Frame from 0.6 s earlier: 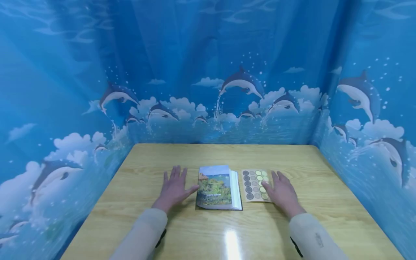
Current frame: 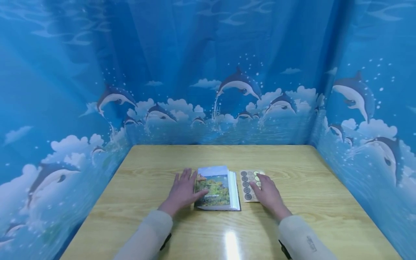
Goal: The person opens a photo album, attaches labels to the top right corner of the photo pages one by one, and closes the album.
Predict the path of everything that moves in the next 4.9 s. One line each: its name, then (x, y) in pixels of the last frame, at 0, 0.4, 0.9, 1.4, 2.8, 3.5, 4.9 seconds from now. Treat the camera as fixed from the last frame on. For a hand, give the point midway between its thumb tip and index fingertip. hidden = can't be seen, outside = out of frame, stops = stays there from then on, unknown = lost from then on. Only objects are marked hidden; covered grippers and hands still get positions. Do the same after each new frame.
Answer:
photo album: (218, 189) (218, 189) (218, 189) (218, 189) (218, 187) (218, 187) (206, 187)
left hand: (201, 181) (207, 184) (216, 191) (222, 196) (222, 195) (217, 192) (178, 185)
right hand: (255, 178) (248, 180) (243, 185) (236, 191) (229, 200) (229, 201) unknown

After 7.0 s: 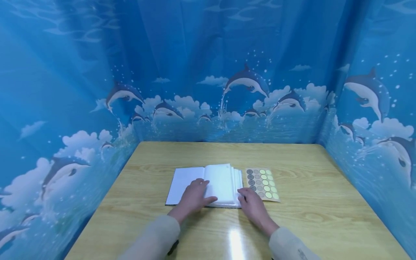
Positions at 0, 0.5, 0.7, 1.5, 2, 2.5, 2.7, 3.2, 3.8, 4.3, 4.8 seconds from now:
left hand: (211, 190) (223, 198) (223, 198) (221, 195) (220, 194) (215, 190) (212, 188) (202, 188) (187, 181) (178, 187) (176, 193)

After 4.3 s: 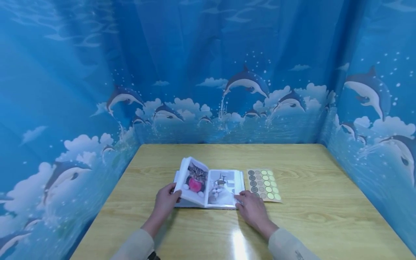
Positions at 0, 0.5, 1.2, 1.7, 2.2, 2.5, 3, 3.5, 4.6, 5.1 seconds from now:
photo album: (208, 187) (209, 188) (216, 191) (220, 195) stops
left hand: (179, 189) (177, 195) (186, 199) (192, 204) (192, 203) (194, 198) (201, 188) (217, 179) (260, 182) (263, 187)
right hand: (235, 201) (237, 202) (245, 205) (251, 209) (252, 208) (254, 205) (262, 195) (279, 186) (290, 183) (289, 185)

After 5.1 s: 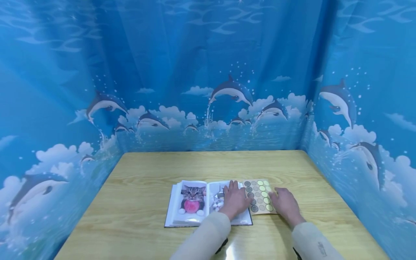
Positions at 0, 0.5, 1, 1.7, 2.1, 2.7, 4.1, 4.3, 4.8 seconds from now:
sheet of round stickers: (259, 196) (259, 196) (258, 194) (258, 184) (254, 182) (248, 186) (234, 184) (230, 180) (232, 179)
left hand: (248, 194) (250, 199) (254, 197) (252, 185) (246, 183) (233, 174) (224, 184) (226, 185) (228, 186)
right hand: (273, 191) (272, 196) (268, 195) (263, 182) (262, 180) (255, 183) (242, 179) (233, 183) (229, 186)

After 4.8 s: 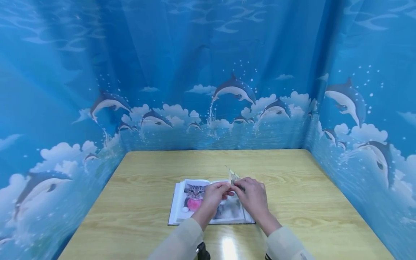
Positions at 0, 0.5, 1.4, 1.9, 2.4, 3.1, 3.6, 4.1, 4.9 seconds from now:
sheet of round stickers: (235, 178) (238, 180) (239, 180) (241, 180) (242, 180) (244, 180) (244, 183) (248, 187) (248, 191)
left hand: (231, 185) (234, 187) (234, 188) (235, 189) (235, 189) (234, 190) (234, 190) (234, 191) (232, 202)
right hand: (232, 185) (235, 187) (235, 188) (238, 188) (237, 188) (241, 188) (247, 187) (259, 184) (264, 185)

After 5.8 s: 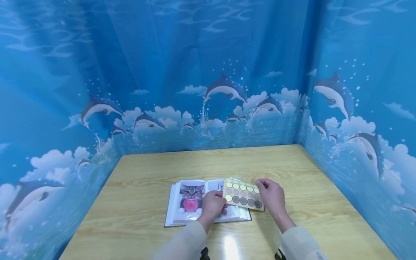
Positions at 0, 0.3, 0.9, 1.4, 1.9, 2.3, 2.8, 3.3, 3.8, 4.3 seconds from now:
sheet of round stickers: (243, 195) (249, 194) (253, 197) (262, 197) stops
round dark sticker: (254, 181) (254, 181) (253, 183) (245, 184) (237, 185) (233, 184) (224, 183) (214, 179) (210, 179) (204, 180)
left hand: (224, 200) (233, 200) (244, 200) (228, 194) (214, 193) (206, 197) (197, 201) (195, 204) stops
right hand: (257, 182) (257, 183) (255, 184) (247, 185) (240, 186) (235, 185) (226, 183) (216, 179) (211, 178) (204, 180)

